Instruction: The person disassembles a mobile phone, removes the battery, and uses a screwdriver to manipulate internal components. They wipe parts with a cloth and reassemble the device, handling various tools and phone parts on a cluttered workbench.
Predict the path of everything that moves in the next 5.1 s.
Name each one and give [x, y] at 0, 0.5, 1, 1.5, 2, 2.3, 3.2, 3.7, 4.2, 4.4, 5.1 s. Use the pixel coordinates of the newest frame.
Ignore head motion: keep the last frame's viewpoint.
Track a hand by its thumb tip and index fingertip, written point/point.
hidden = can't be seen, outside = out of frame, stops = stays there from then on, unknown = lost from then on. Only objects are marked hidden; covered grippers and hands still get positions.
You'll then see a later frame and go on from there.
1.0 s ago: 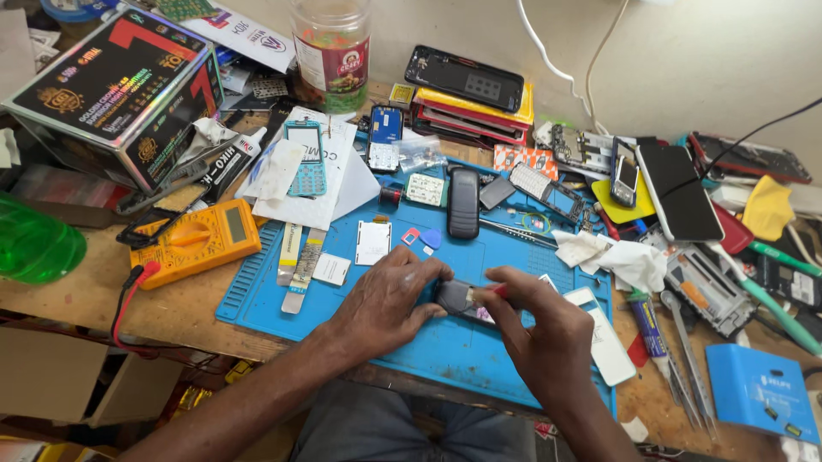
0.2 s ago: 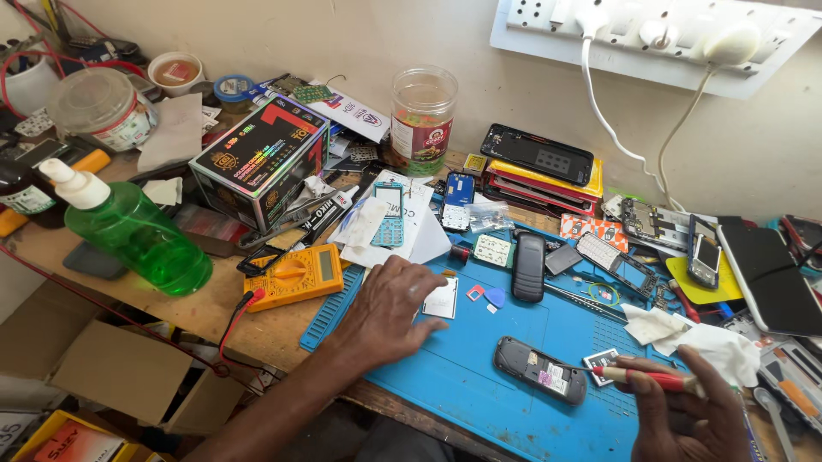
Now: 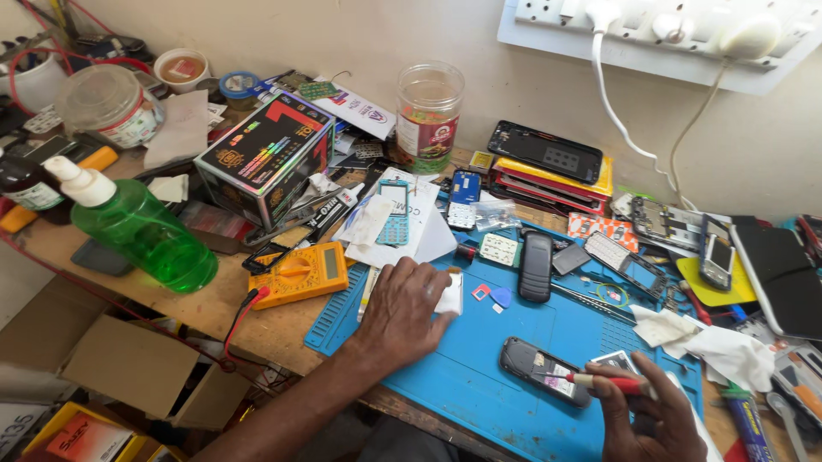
red-handled screwdriver: [609, 384] [604, 390] [473, 292] [463, 277] [468, 279] [467, 282] [477, 288] [481, 293] [638, 371] [664, 388] [598, 367]
blue silicone work mat: [495, 336] [495, 336] [471, 332] [447, 319] [452, 325] [457, 328] [466, 327] [468, 336] [497, 327] stops
small white label card: [406, 321] [403, 327] [382, 284] stops
left hand: [449, 318]/[444, 286] [395, 333]/[412, 301] [384, 294]/[387, 262] [372, 281]/[377, 249] [377, 285]/[381, 262] [408, 308]/[409, 293] [376, 305]/[388, 296] [379, 307]/[387, 291] [507, 380]/[527, 322] stops
right hand: [610, 383]/[649, 357] [599, 382]/[623, 356] [471, 294]/[481, 265] [458, 280]/[467, 254] [468, 281]/[478, 254] [465, 287]/[476, 260] [472, 292]/[484, 263] [478, 296]/[491, 265] [660, 367]/[688, 343] [675, 386]/[710, 366] [598, 374]/[631, 351]

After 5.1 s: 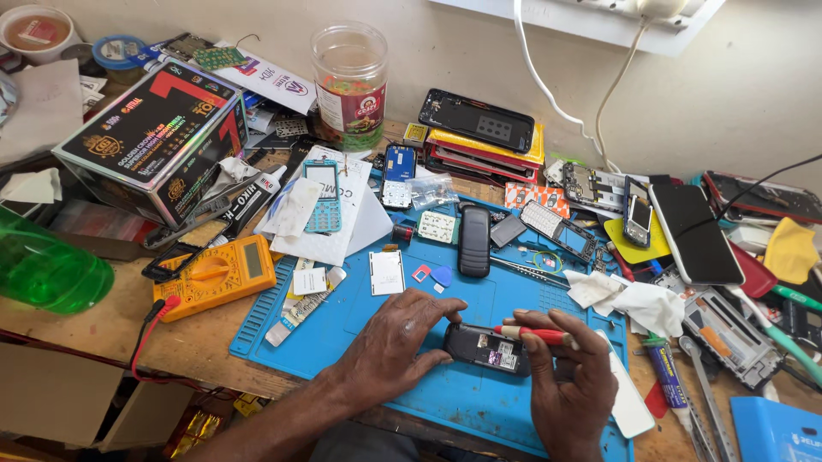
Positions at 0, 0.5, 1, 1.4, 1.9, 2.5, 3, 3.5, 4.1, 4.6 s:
red-handled screwdriver: [529, 334] [514, 331] [510, 325] [509, 323] [502, 323] [470, 293] [471, 297] [475, 297] [476, 290] [480, 288]
dark phone with open back: [488, 349] [477, 350] [476, 350] [475, 348] [474, 347] [473, 344] [467, 340] [467, 340] [472, 339] [480, 347]
right hand: [530, 340]/[557, 314] [514, 335]/[536, 309] [508, 330]/[529, 301] [506, 328]/[527, 299] [495, 328]/[510, 292] [460, 307]/[458, 261] [455, 305]/[454, 260] [456, 309]/[454, 259] [462, 304]/[464, 252] [471, 304]/[473, 259]

